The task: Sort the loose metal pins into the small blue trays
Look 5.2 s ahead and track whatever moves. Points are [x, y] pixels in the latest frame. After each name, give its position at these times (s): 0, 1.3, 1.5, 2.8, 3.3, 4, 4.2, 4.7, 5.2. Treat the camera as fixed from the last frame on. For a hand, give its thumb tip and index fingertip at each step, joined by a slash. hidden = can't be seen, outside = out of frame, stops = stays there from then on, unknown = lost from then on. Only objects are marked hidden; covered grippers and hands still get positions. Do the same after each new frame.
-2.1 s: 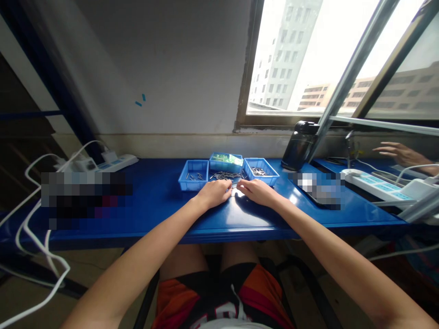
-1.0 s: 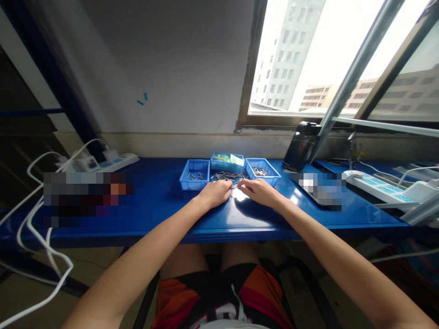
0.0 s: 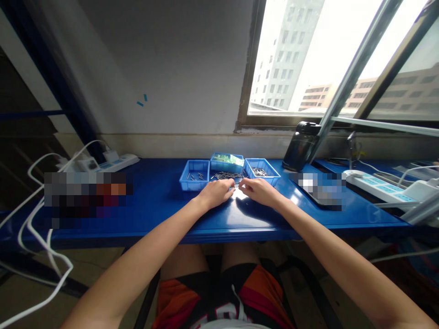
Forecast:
small metal pin: [237, 185] [236, 185] [236, 185] [236, 185] [237, 186] [256, 171] [256, 172] hidden hidden
right hand: [242, 189]/[240, 189] [241, 186]/[239, 187] [240, 189]/[238, 190] [241, 187]/[239, 187] [243, 189]/[240, 190] [258, 172]/[260, 173] [257, 172]/[260, 173] [245, 185]/[243, 180] [244, 187]/[241, 178]

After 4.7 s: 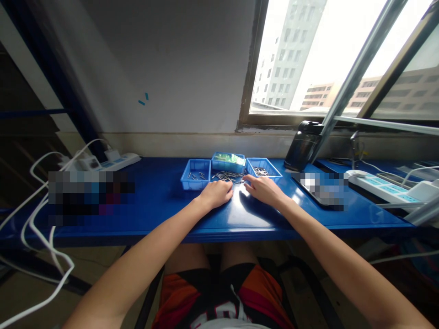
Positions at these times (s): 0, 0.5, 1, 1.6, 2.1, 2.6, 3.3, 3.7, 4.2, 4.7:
right hand: [246, 185]/[244, 179] [245, 187]/[242, 177] [245, 186]/[242, 182] [242, 189]/[241, 190] stops

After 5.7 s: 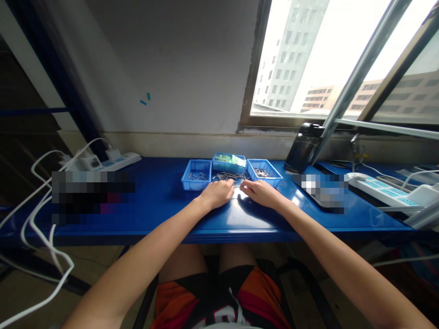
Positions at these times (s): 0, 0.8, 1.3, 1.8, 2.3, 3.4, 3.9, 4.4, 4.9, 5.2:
left hand: [234, 187]/[231, 188] [236, 191]/[236, 189] [237, 191]/[235, 190] [233, 189]/[232, 189] [234, 189]/[232, 189] [237, 190]/[238, 188] [236, 195]/[236, 192] [236, 196]/[236, 195] [237, 194]/[235, 194] [237, 191]/[235, 192]
right hand: [242, 188]/[241, 189] [241, 190]/[238, 186] [241, 190]/[239, 189] [244, 189]/[242, 189] [244, 189]/[242, 191] [242, 189]/[241, 192] [242, 190]/[240, 191] [251, 191]/[249, 189] [245, 192]/[241, 187] [243, 192]/[240, 190]

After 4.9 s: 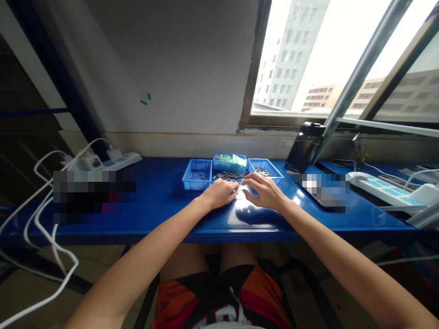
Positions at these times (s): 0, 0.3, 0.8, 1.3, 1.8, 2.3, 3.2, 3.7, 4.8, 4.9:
left hand: [237, 193]/[236, 193] [237, 191]/[235, 192] [237, 191]/[236, 191] [235, 188]/[233, 189] [235, 184]/[231, 187] [239, 189]/[241, 187] [233, 189]/[232, 190] stops

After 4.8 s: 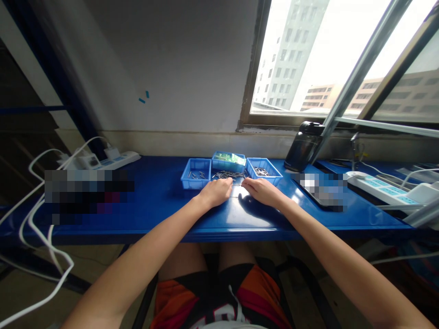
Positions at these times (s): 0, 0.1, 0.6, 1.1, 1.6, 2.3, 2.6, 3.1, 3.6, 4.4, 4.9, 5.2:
small metal pin: [237, 185] [238, 186] [239, 187] [241, 184] [250, 175] hidden hidden hidden hidden hidden hidden hidden
right hand: [244, 185]/[243, 188] [244, 187]/[243, 189] [245, 189]/[243, 189] [243, 186]/[242, 183] [250, 177]/[251, 178] [244, 190]/[241, 188] [245, 190]/[242, 190] [242, 191]/[240, 187] [241, 192]/[238, 188] [242, 186]/[241, 190] [242, 187]/[242, 190] [243, 185]/[242, 185]

